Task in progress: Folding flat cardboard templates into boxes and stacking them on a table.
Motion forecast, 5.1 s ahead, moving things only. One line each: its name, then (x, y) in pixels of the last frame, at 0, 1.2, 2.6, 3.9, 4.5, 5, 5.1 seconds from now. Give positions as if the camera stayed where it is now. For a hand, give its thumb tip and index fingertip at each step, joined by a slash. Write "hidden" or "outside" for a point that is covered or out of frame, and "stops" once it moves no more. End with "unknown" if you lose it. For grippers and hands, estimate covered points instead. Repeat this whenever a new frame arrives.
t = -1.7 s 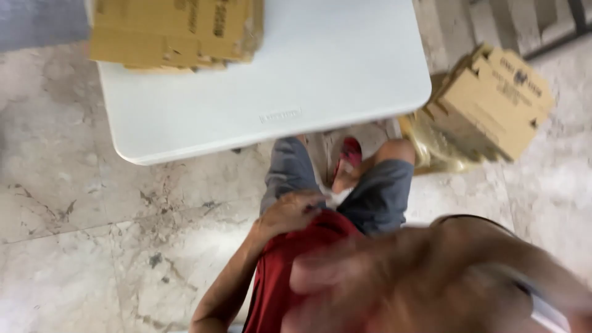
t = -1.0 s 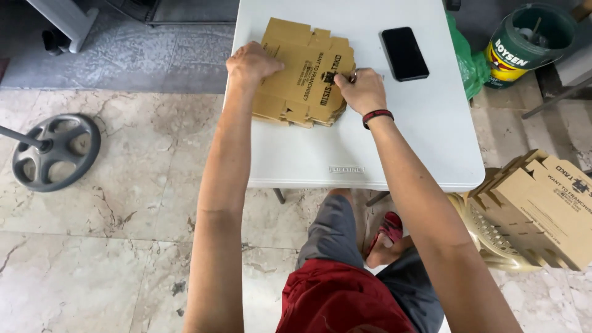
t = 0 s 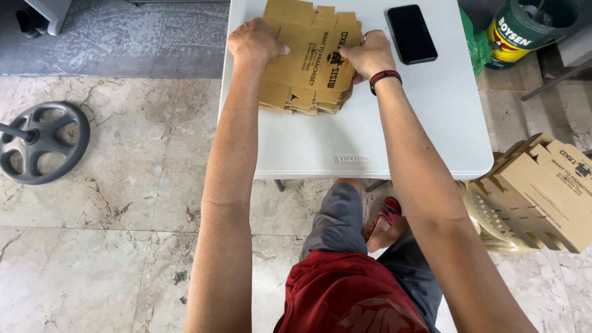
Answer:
bundle of flat brown cardboard templates: (308, 56) (362, 29) (468, 99) (480, 193) (433, 231) (388, 246) (406, 254)
left hand: (289, 53)/(264, 47) outside (393, 104)/(400, 81) (449, 174)/(431, 191) (396, 202)/(393, 196) (343, 226)/(339, 210) (337, 216)/(334, 200)
right hand: (340, 48)/(355, 44) (402, 25)/(392, 19) (474, 76)/(500, 9) (497, 192)/(503, 198) (472, 192)/(471, 196) (405, 220)/(423, 226) (399, 225)/(418, 232)

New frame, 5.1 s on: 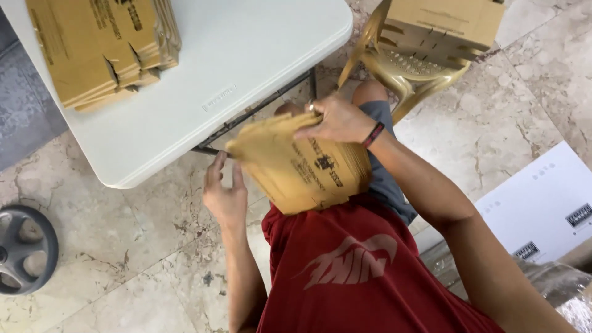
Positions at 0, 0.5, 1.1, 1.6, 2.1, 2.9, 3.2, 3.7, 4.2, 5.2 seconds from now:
bundle of flat brown cardboard templates: (303, 162) (306, 180) (298, 175) (295, 175) (294, 176) (293, 170) (292, 170) (290, 169) (291, 168) (307, 50)
left hand: (251, 163)/(240, 150) (243, 125)/(259, 153) (230, 129)/(238, 160) (217, 135)/(233, 162) (215, 134)/(234, 157) (218, 137)/(230, 165) (217, 136)/(230, 165) (223, 134)/(236, 162) (222, 135)/(235, 163) unknown
right hand: (292, 139)/(314, 134) (278, 163)/(280, 146) (327, 162)/(308, 147) (314, 164)/(312, 161) (306, 162)/(303, 157) (302, 166)/(295, 151) (304, 161)/(291, 142) (294, 168)/(287, 147) (295, 164)/(285, 146) (343, 35)/outside

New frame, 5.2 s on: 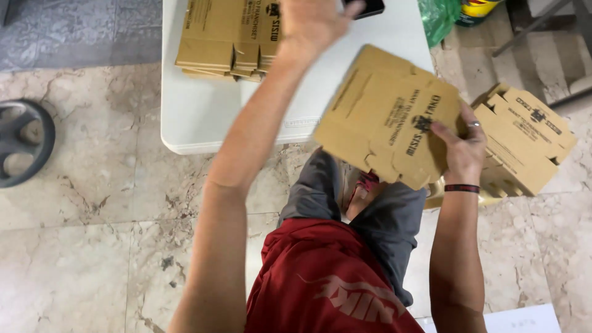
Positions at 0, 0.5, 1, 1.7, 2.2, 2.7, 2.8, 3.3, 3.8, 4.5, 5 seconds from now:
bundle of flat brown cardboard templates: (390, 116) (366, 88) (359, 85) stops
flat brown cardboard template: hidden hidden (365, 51) (372, 100) (366, 98) (366, 98) (366, 98) hidden hidden hidden hidden
bundle of flat brown cardboard templates: hidden hidden hidden (244, 27) (244, 22) (244, 16) (272, 19) (376, 66) (383, 82) (372, 82) (360, 109)
right hand: (431, 122)/(455, 97) (426, 93)/(471, 81) (430, 74)/(431, 62) (405, 93)/(444, 72) (360, 108)/(390, 88) (373, 97)/(405, 66) (393, 91)/(425, 50) (403, 93)/(405, 123) (538, 122)/(471, 129) (423, 124)/(429, 141) (416, 137)/(415, 140)

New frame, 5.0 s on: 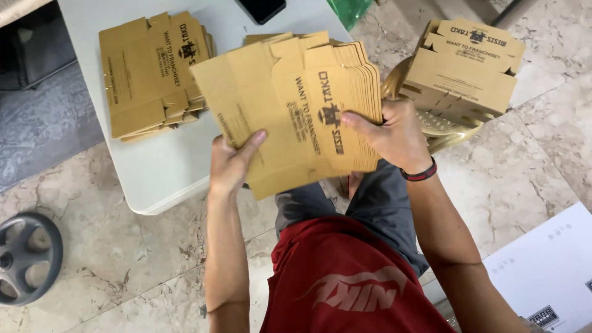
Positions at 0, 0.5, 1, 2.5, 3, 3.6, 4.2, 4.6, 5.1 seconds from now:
bundle of flat brown cardboard templates: (264, 40) (264, 40) (264, 40) (264, 40) (264, 40) (264, 40) (264, 40) (324, 122) (309, 42)
bundle of flat brown cardboard templates: (291, 113) (277, 147) (272, 153) (290, 163) (311, 208) (140, 77) (162, 81) stops
left hand: (264, 134)/(261, 124) (241, 158)/(232, 135) (241, 163)/(230, 140) (260, 179)/(250, 154) (292, 224)/(283, 202) (130, 114)/(102, 104) (276, 63)/(275, 21) (315, 83)/(298, 58) (264, 60)/(244, 31)
right hand: (346, 120)/(348, 122) (333, 170)/(327, 157) (324, 166)/(319, 158) (322, 174)/(341, 177) (333, 198)/(322, 137) (335, 72)/(345, 66) (348, 162)/(342, 149) (328, 148)/(327, 140) (355, 59)/(383, 43)

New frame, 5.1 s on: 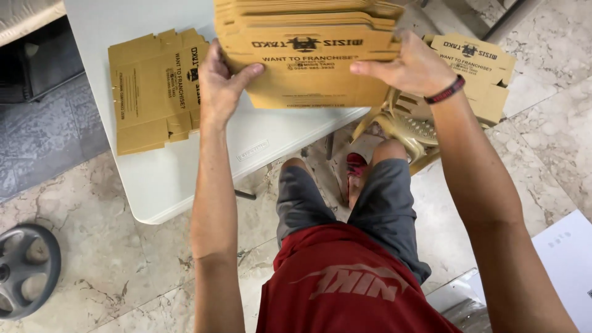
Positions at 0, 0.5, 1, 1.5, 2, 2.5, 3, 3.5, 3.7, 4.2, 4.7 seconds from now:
bundle of flat brown cardboard templates: (310, 57) (308, 50) (350, 54) (386, 33) (328, 61) (336, 53) (492, 64) (472, 79) (473, 82) (463, 86) (446, 81)
left hand: (267, 74)/(248, 47) (267, 85)/(235, 60) (303, 94)/(289, 70) (325, 74)/(312, 53) (277, 100)/(257, 82) (286, 99)/(278, 86) (424, 66)/(424, 44) (412, 87)/(409, 71) (411, 97)/(407, 74) (398, 97)/(404, 95) (408, 112)/(403, 107)
right hand: (354, 73)/(380, 58) (355, 66)/(379, 38) (414, 80)/(428, 60) (450, 62)/(466, 42) (383, 77)/(394, 58) (405, 77)/(407, 62) (535, 96)/(526, 85) (514, 108)/(513, 107) (502, 112)/(518, 106) (488, 130)/(494, 130) (486, 138)/(511, 123)

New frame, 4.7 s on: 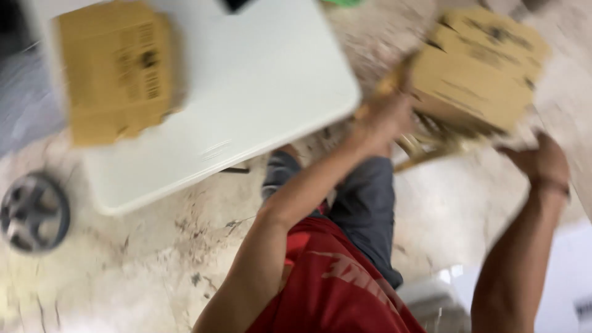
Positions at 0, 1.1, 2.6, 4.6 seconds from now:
bundle of flat brown cardboard templates: hidden (139, 71) (210, 64) (282, 91)
left hand: (404, 115)/(401, 107) (122, 73)/(93, 68) (108, 42)/outside (215, 132)/(212, 91)
right hand: (496, 149)/(530, 133) (160, 57)/(177, 49) (178, 23)/(181, 4) (277, 100)/(327, 19)

